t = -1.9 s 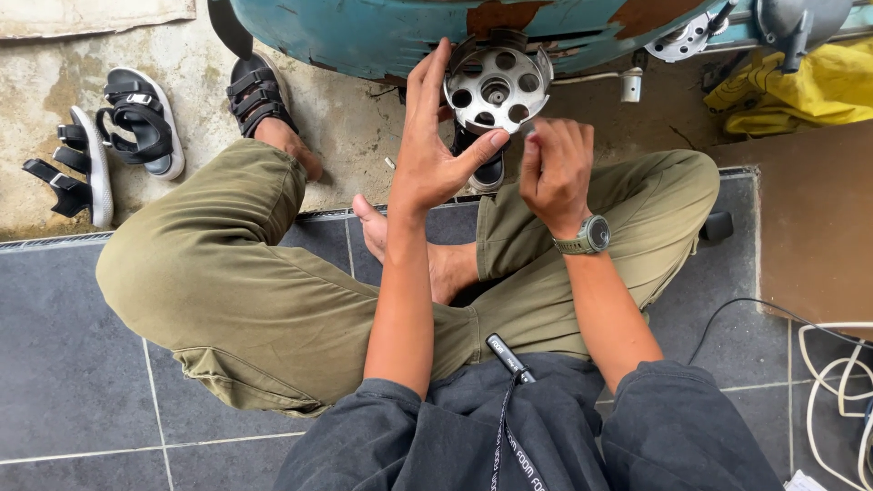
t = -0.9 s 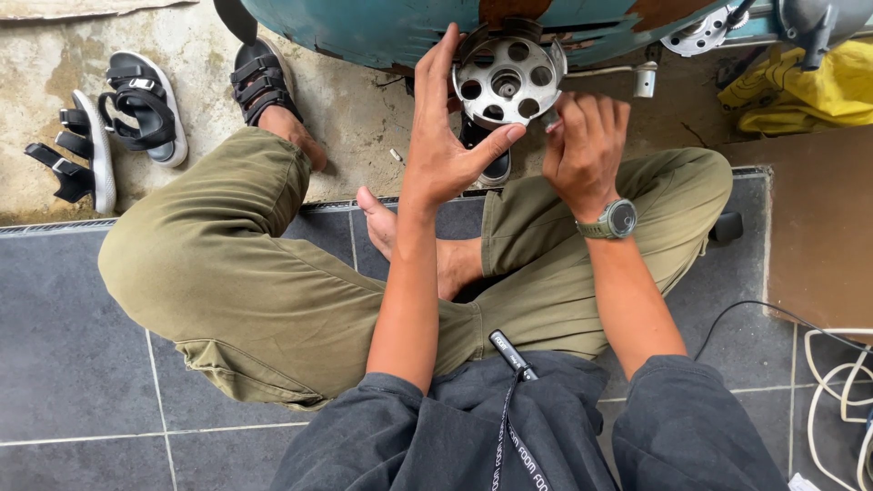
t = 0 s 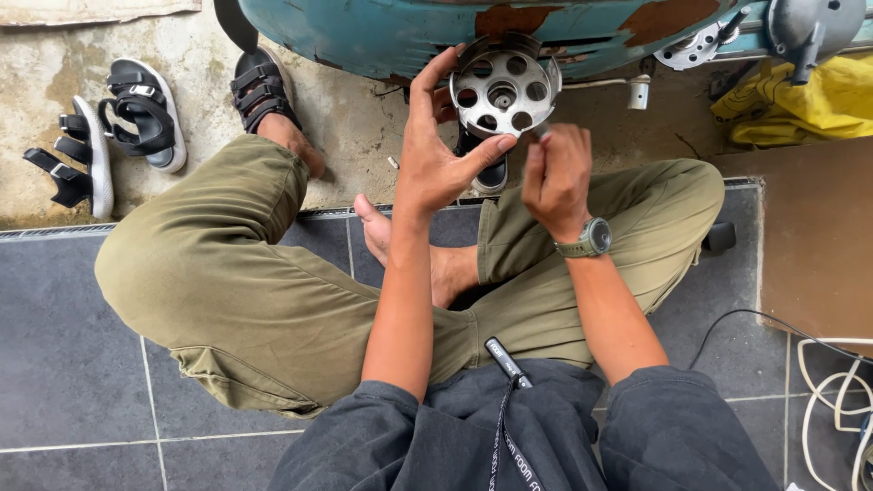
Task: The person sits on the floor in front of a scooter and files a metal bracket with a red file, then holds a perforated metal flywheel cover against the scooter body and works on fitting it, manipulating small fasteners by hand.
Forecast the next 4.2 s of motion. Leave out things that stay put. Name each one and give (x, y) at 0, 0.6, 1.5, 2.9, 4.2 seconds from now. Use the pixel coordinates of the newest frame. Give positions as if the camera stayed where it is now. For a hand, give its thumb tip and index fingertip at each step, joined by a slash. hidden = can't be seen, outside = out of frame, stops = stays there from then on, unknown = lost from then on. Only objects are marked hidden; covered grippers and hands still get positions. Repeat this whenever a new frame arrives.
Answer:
left hand: (512, 144)/(455, 51) (508, 142)/(459, 54) (506, 136)/(459, 48) (519, 145)/(453, 45) (516, 124)/(461, 48)

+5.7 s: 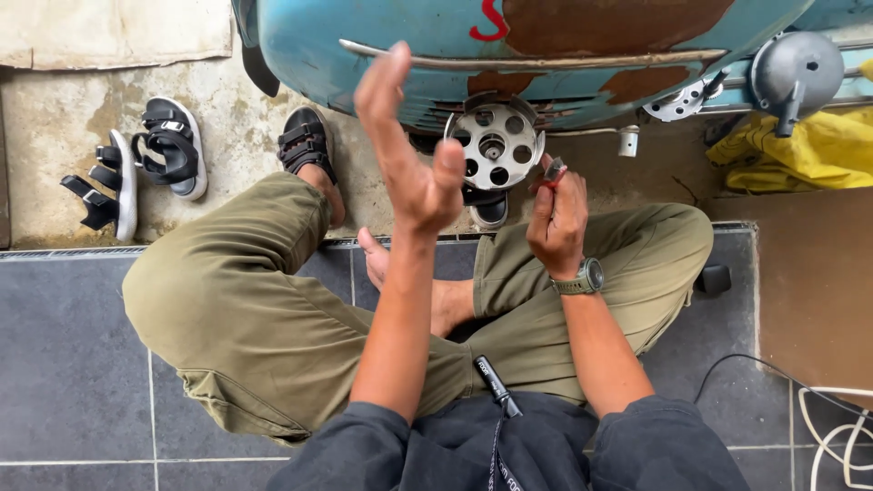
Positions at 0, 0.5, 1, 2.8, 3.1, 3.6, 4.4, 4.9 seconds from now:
small red-handled file: (554, 175) (555, 174) (556, 171) (574, 165) (558, 185) (525, 197) (545, 174) (535, 180)
right hand: (542, 187)/(541, 157) (545, 184)/(539, 155) (545, 182)/(541, 150) (559, 180)/(561, 145) (543, 205)/(557, 186) (520, 202)/(529, 191) (539, 190)/(547, 175) (532, 191)/(540, 178)

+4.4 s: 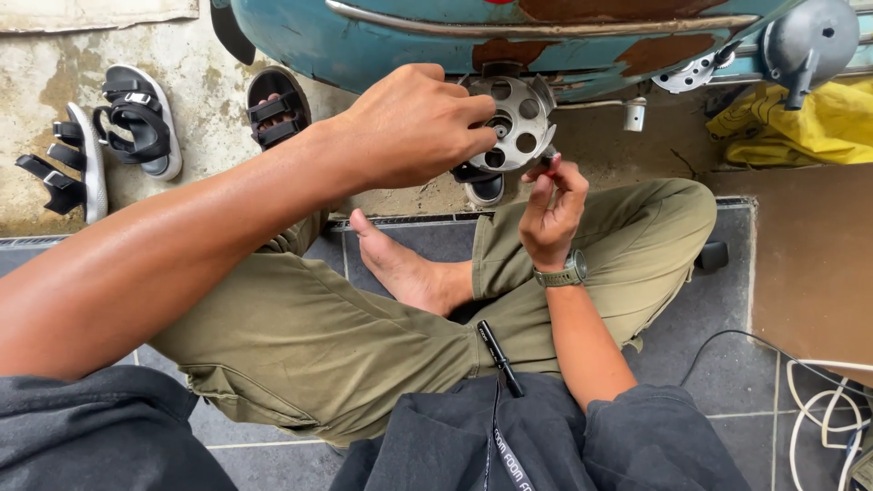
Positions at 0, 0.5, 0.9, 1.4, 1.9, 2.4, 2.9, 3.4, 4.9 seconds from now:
small red-handled file: (548, 161) (537, 167) (541, 165) (544, 159) (527, 178) (547, 163) (537, 155) (521, 163) (532, 162)
left hand: (459, 142)/(450, 139) (486, 163)/(482, 157) (482, 171)/(474, 155) (482, 167)/(477, 147) (487, 168)/(491, 148) (474, 171)/(484, 133) (471, 169)/(496, 108) (466, 167)/(491, 112) (460, 164)/(543, 76)
right hand: (541, 178)/(551, 162) (534, 179)/(542, 165) (539, 179)/(547, 167) (540, 175)/(548, 157) (526, 181)/(526, 171) (542, 177)/(548, 163) (532, 171)/(540, 151) (518, 175)/(525, 158) (525, 178)/(532, 158)

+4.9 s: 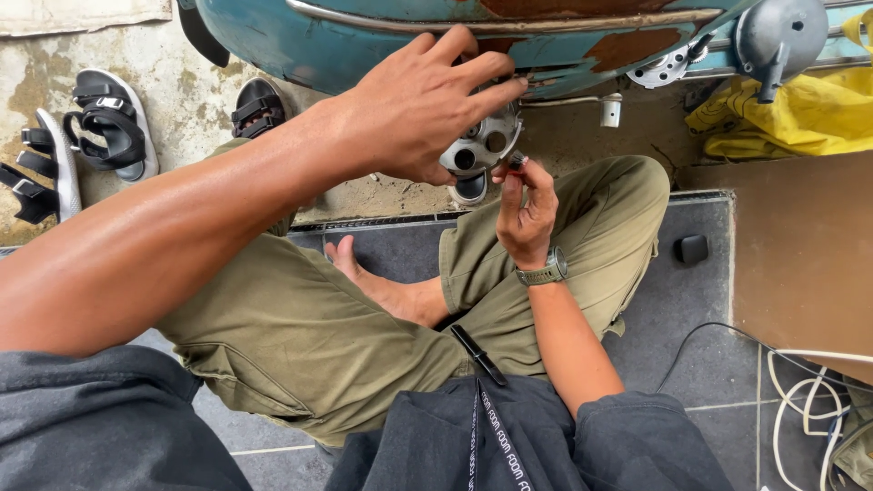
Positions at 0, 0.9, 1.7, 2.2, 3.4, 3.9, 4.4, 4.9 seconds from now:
left hand: (443, 166)/(521, 77) (429, 171)/(521, 90) (439, 182)/(533, 83) (438, 181)/(535, 83) (429, 182)/(534, 85) (446, 185)/(531, 73) (448, 187)/(531, 74) (443, 177)/(531, 71)

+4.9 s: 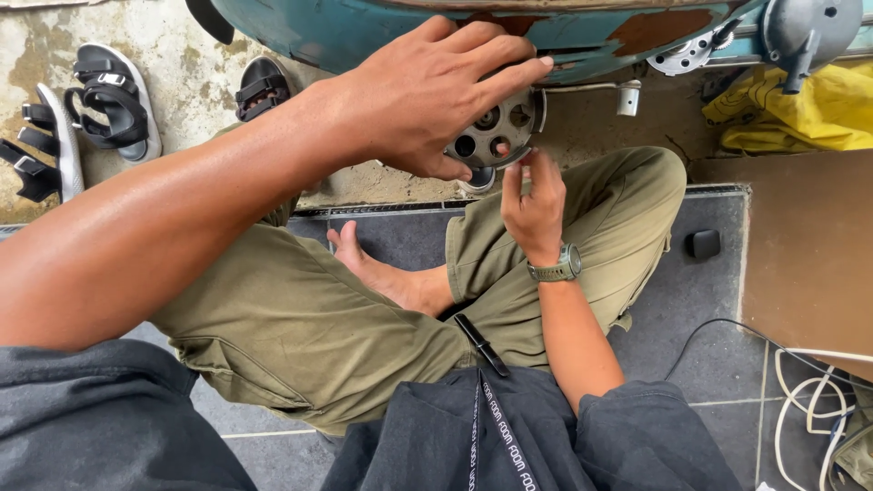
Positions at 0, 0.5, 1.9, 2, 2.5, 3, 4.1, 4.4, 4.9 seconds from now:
small red-handled file: (522, 154) (519, 166) (498, 170) (500, 175) (509, 168) (492, 175) (503, 185) (503, 179) (553, 165)
left hand: (450, 165)/(545, 56) (455, 174)/(545, 54) (448, 156)/(547, 65) (449, 161)/(548, 63) (452, 157)/(545, 67) (459, 160)/(545, 68) (442, 157)/(546, 70) (432, 154)/(549, 74) (429, 152)/(551, 75)
right hand: (513, 167)/(514, 155) (512, 173)/(514, 160) (495, 179)/(490, 159) (496, 182)/(491, 170) (492, 177)/(489, 162) (488, 183)/(483, 165) (489, 181)/(483, 164) (490, 180)/(484, 162) (534, 163)/(528, 148)

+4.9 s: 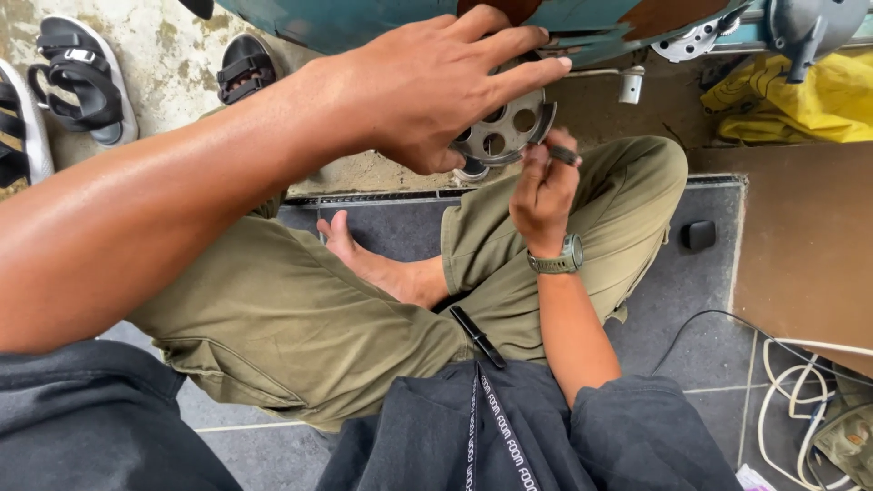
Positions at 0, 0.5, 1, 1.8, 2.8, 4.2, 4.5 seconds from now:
small red-handled file: (558, 154) (532, 145) (530, 141) (543, 138) (543, 135) (550, 121) (547, 118)
left hand: (432, 139)/(559, 59) (431, 137)/(558, 59) (435, 147)/(553, 64) (443, 150)/(556, 61) stops
right hand: (539, 152)/(532, 136) (503, 147)/(511, 149) (516, 157)/(517, 124) (530, 154)/(523, 125) (526, 151)/(534, 121) (540, 146)/(570, 101) (544, 144)/(572, 100)

